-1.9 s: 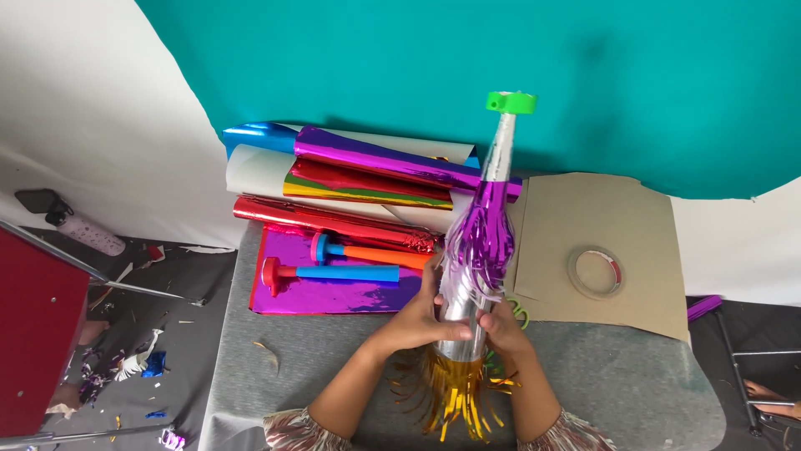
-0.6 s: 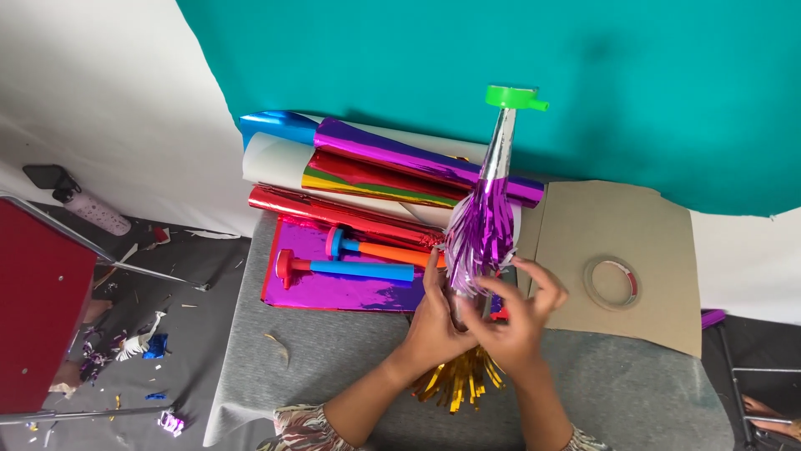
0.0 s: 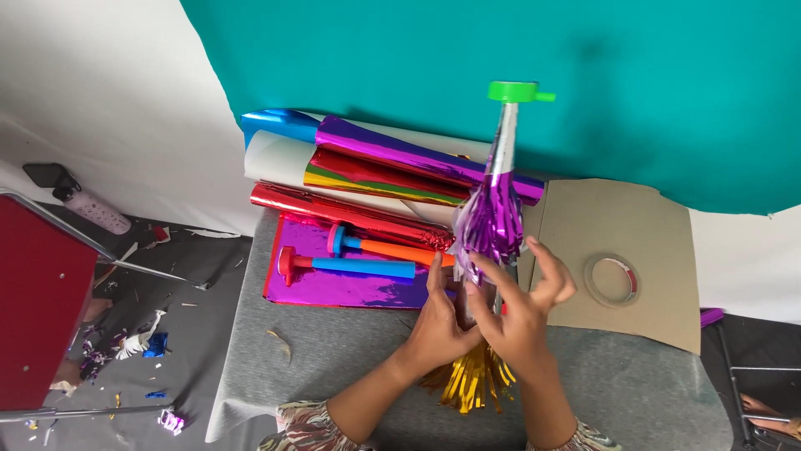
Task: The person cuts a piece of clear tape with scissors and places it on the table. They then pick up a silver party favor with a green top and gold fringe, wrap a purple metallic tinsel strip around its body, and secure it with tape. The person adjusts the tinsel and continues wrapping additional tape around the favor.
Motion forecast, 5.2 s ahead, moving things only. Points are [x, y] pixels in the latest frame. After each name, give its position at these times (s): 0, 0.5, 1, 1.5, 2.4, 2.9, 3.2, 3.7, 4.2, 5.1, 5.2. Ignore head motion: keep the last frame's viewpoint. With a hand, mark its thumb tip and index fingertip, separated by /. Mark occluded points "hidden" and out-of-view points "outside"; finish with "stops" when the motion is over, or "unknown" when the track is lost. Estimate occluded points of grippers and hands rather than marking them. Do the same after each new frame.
silver party horn with green top and purple and gold fringe: [484, 254] [487, 255] [485, 255] [483, 254] [487, 265] [477, 272] [488, 267] [488, 272] [491, 271] [475, 273] [474, 274]
left hand: [486, 320]/[436, 250] [492, 320]/[472, 281] [488, 318]/[450, 268] [491, 319]/[440, 263] [473, 275]/[448, 223] [481, 280]/[470, 229] [452, 256]/[441, 224] [469, 260]/[472, 247] [493, 284]/[476, 250] [475, 290]/[473, 250] [478, 289]/[476, 249]
right hand: [476, 279]/[478, 263] [481, 297]/[474, 284] [476, 303]/[472, 288] [496, 299]/[506, 269] [484, 305]/[493, 267] [484, 322]/[478, 279] [477, 318]/[494, 270] [459, 318]/[467, 288] [473, 314]/[492, 280] [468, 313]/[503, 283] [467, 315]/[502, 283]

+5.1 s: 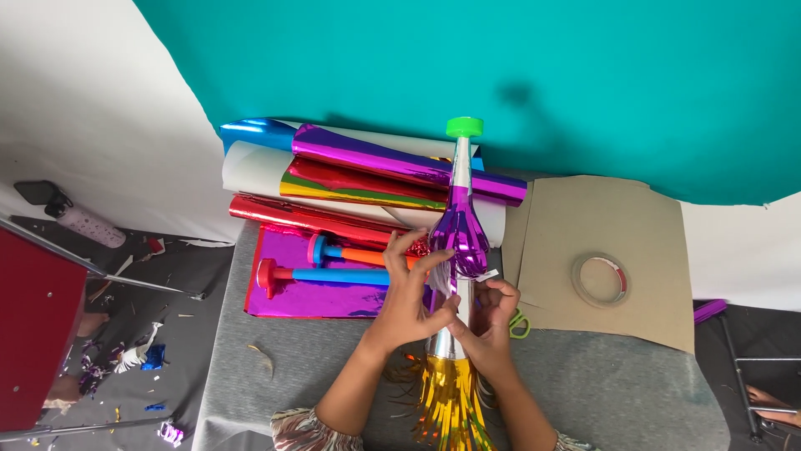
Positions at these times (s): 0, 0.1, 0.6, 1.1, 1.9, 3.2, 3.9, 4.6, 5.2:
silver party horn with green top and purple and gold fringe: [457, 278] [456, 278] [471, 268] [467, 257] [482, 289] [467, 259] [460, 273] stops
roll of clear tape: [601, 279] [601, 279] [601, 279] [601, 279] [601, 279] [601, 279] [474, 264] [445, 247] [439, 251]
left hand: [454, 296]/[450, 256] [457, 295]/[453, 255] [461, 289]/[448, 260] [470, 301]/[462, 251] [470, 342]/[482, 282] [463, 306]/[450, 270] [448, 275]/[435, 238] [465, 287]/[459, 278] [461, 279]/[453, 257]
right hand: [450, 319]/[485, 287] [449, 321]/[485, 287] [458, 311]/[499, 283] [484, 302]/[493, 276] [520, 212]/[534, 201] [560, 274]/[561, 269] [515, 279]/[504, 270] [474, 287]/[485, 263] [481, 274]/[476, 279]

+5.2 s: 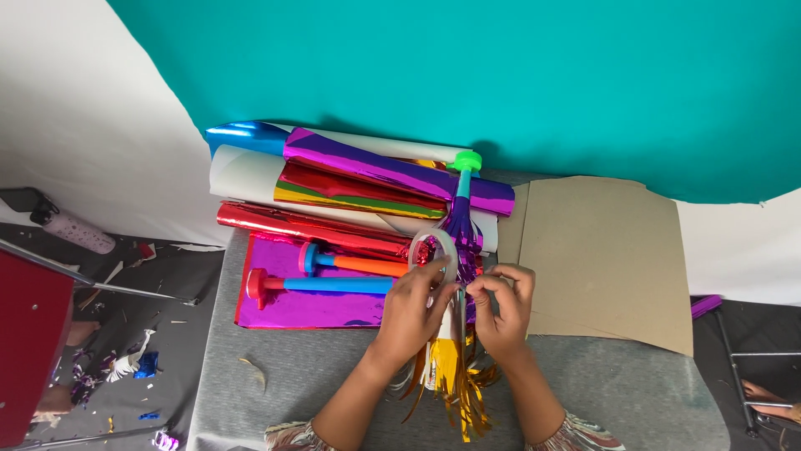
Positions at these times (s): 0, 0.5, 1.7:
roll of clear tape: [433, 259] [429, 276] [413, 291]
left hand: [456, 286]/[448, 264] [446, 288]/[439, 252] [423, 270]/[428, 244]
right hand: [477, 280]/[471, 286] [456, 249]/[459, 253] [525, 353]/[513, 339]

